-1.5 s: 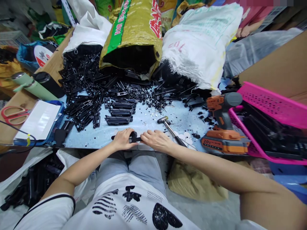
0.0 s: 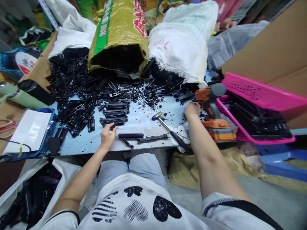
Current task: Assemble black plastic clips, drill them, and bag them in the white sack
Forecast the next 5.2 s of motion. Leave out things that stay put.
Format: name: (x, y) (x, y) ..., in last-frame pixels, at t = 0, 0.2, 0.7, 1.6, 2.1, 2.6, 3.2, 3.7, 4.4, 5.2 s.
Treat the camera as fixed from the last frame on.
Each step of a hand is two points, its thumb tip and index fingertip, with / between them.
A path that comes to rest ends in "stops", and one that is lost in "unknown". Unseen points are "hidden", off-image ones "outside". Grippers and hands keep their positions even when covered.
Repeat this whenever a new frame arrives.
black plastic clip body: (130, 137) (130, 137) (130, 137) (125, 139) (137, 138) (135, 141) (128, 151) (118, 131) (111, 133) (111, 133)
black plastic clip body: hidden hidden hidden hidden hidden hidden hidden hidden (129, 82) (129, 137)
flat black plastic strip: (153, 139) (153, 139) (153, 139) (153, 139) (146, 141) (145, 143) hidden hidden hidden hidden
left hand: (118, 127)/(116, 124) (117, 133)/(116, 130) (117, 134)/(119, 131) (126, 144)/(123, 147) (134, 146)/(134, 137) (133, 140)/(128, 139) (120, 167)/(121, 140) (116, 116)/(114, 109) (125, 138)/(126, 133) (120, 136)/(122, 129)
right hand: (189, 108)/(189, 107) (167, 110)/(166, 108) (143, 132)/(141, 134) (122, 139)/(117, 135) (144, 144)/(140, 134) (145, 147)/(152, 141) (117, 131)/(113, 124) (131, 86)/(133, 83) (133, 86)/(137, 84) (126, 133)/(123, 123)

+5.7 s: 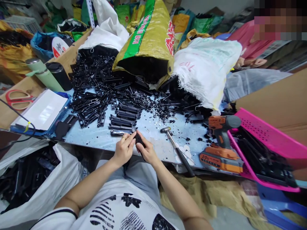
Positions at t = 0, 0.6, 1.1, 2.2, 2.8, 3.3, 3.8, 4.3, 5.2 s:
black plastic clip body: (139, 141) (139, 147) (133, 141) (131, 144) (137, 142) (137, 142) (134, 142) (127, 142) (138, 145)
flat black plastic strip: hidden hidden (161, 123) (149, 147) (156, 149) (156, 149) (156, 149) (156, 149) (149, 149)
left hand: (133, 139)/(136, 131) (133, 146)/(141, 144) (133, 142)/(136, 138) (143, 149)/(140, 140) (157, 115)/(159, 115) (127, 128)/(126, 129) (123, 135)/(123, 136) (122, 138)/(122, 137) (143, 150)/(143, 141)

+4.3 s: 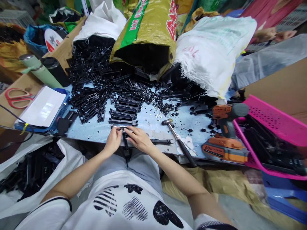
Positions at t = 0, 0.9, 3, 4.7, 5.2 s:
orange cordless drill: (227, 128) (227, 128) (227, 128) (192, 101) (139, 83)
black plastic clip body: (128, 136) (140, 138) (117, 137) hidden hidden
flat black plastic strip: (159, 142) (150, 143) hidden hidden hidden
left hand: (123, 132)/(123, 132) (145, 144)/(144, 135) (134, 142)/(131, 122) (143, 114)/(135, 104) (142, 115)/(135, 105)
right hand: (131, 139)/(127, 131) (148, 144)/(145, 135) (189, 147)/(192, 141) (169, 99)/(170, 98) (125, 89)/(128, 87)

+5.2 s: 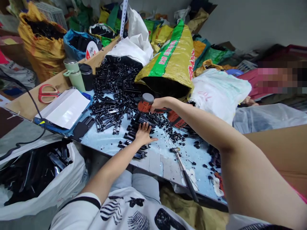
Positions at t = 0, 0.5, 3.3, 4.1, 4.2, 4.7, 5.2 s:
orange cordless drill: (161, 110) hidden (180, 129) (181, 149) (178, 150) (176, 162) (227, 175)
left hand: (157, 139)/(150, 126) (158, 139)/(150, 126) (146, 131)/(146, 123) (141, 160)/(142, 145) (141, 159)/(143, 144) (140, 159)/(141, 145) (144, 159)/(143, 153)

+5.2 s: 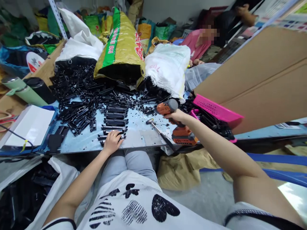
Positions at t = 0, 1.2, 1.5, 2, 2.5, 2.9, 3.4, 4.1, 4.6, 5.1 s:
orange cordless drill: (177, 119) (193, 126) (197, 128) (208, 130) (184, 118) (184, 118) (182, 120) stops
bunch of assembled black clips: (114, 126) (114, 126) (114, 126) (114, 126) (114, 126) (114, 126) (114, 126) (116, 122) (117, 122) (116, 136)
left hand: (123, 139)/(122, 135) (112, 140)/(112, 139) (115, 140)/(116, 138) (120, 140)/(120, 138) (114, 140)/(113, 138) (104, 142)/(104, 138) (105, 136)/(106, 140) (110, 123)/(109, 123) (112, 129)/(115, 132) (100, 145)/(94, 144)

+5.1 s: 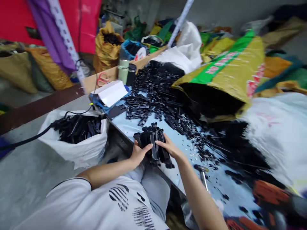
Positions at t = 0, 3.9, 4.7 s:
white sack of finished clips: (77, 133) (76, 138) (62, 124)
left hand: (145, 142)/(138, 135) (37, 139)/(47, 145) outside/(9, 146)
right hand: (154, 139)/(155, 133) (99, 132)/(104, 140) (92, 122)/(98, 118)

